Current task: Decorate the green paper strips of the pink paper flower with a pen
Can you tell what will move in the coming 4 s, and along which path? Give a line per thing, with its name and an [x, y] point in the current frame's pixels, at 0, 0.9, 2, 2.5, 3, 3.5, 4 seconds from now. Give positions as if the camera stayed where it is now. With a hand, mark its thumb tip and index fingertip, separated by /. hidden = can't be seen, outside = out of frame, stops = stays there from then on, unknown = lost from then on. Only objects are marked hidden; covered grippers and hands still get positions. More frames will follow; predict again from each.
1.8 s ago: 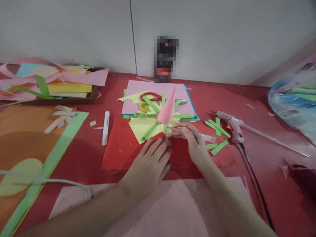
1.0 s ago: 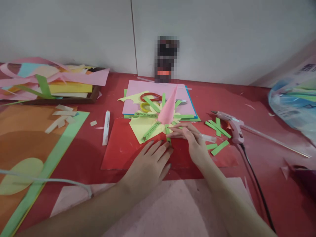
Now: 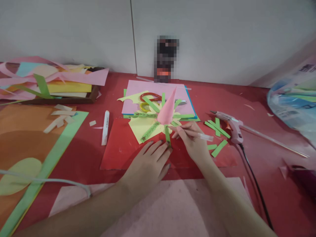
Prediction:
pink pen: [192, 134] [193, 134] [196, 133] [203, 132] [199, 137] [193, 136] [188, 138]
left hand: [170, 162]/[173, 150] [169, 162]/[173, 149] [169, 162]/[173, 150] [168, 161]/[172, 150] [163, 153]/[160, 136] [162, 151]/[158, 133] [162, 151]/[158, 133]
right hand: [179, 128]/[180, 131] [179, 128]/[182, 134] [182, 128]/[187, 134] [190, 125]/[192, 128] [189, 124]/[187, 124] [183, 129]/[181, 127] [181, 132]/[179, 131]

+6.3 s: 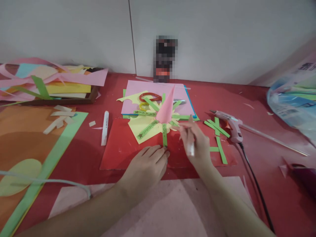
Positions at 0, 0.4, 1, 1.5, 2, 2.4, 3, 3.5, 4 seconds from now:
pink pen: [191, 137] [198, 138] [192, 138] [194, 138] [193, 138] [192, 140] stops
left hand: [165, 161]/[170, 152] [167, 164]/[169, 153] [170, 166]/[170, 153] [170, 167]/[169, 154] [168, 166]/[168, 156] [167, 165]/[168, 156] stops
right hand: [183, 130]/[179, 127] [184, 127]/[179, 138] [174, 130]/[179, 140] [176, 129]/[181, 140] [174, 131]/[180, 142] [172, 132]/[180, 143] [173, 132]/[182, 144] stops

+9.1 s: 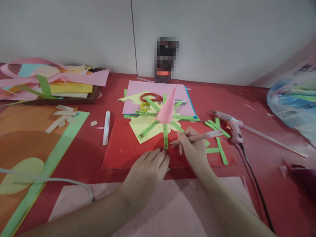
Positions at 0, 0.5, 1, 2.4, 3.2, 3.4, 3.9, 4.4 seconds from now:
pink pen: [197, 138] [212, 138] [189, 136] [191, 138] [190, 144] [189, 144] stops
left hand: [168, 164]/[168, 156] [172, 163]/[171, 156] [163, 154]/[163, 139] [164, 154]/[163, 138] [164, 155]/[166, 140] [164, 154]/[164, 139] [165, 156]/[168, 142] [164, 154]/[164, 139]
right hand: [178, 131]/[185, 141] [194, 123]/[192, 127] [180, 132]/[181, 126] [179, 131]/[182, 128] [173, 136]/[177, 134] [172, 138]/[176, 135] stops

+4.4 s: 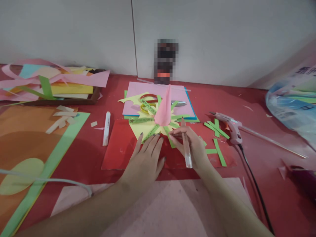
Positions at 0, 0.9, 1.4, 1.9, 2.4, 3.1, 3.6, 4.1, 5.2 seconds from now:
pink pen: [186, 144] [193, 139] [190, 143] [199, 139] [193, 138] [193, 138] [194, 138] [195, 138] [198, 137]
left hand: [163, 155]/[163, 140] [166, 158]/[172, 144] [164, 158]/[168, 143] [170, 164]/[171, 144] unknown
right hand: [171, 138]/[174, 135] [178, 133]/[182, 130] [175, 134]/[176, 132] [188, 127]/[182, 133] [177, 130]/[181, 135] [178, 130]/[181, 136] [178, 129]/[184, 137] [180, 129]/[184, 138] [185, 126]/[184, 136]

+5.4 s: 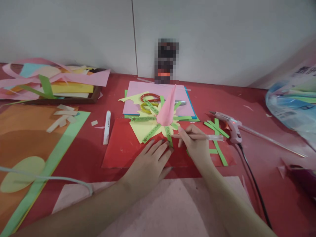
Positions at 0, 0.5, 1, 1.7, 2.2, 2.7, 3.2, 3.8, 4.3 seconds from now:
left hand: [172, 166]/[173, 150] [171, 166]/[173, 150] [171, 166]/[174, 150] [171, 166]/[173, 153] [172, 166]/[174, 155] [171, 166]/[174, 156] [169, 166]/[174, 157] stops

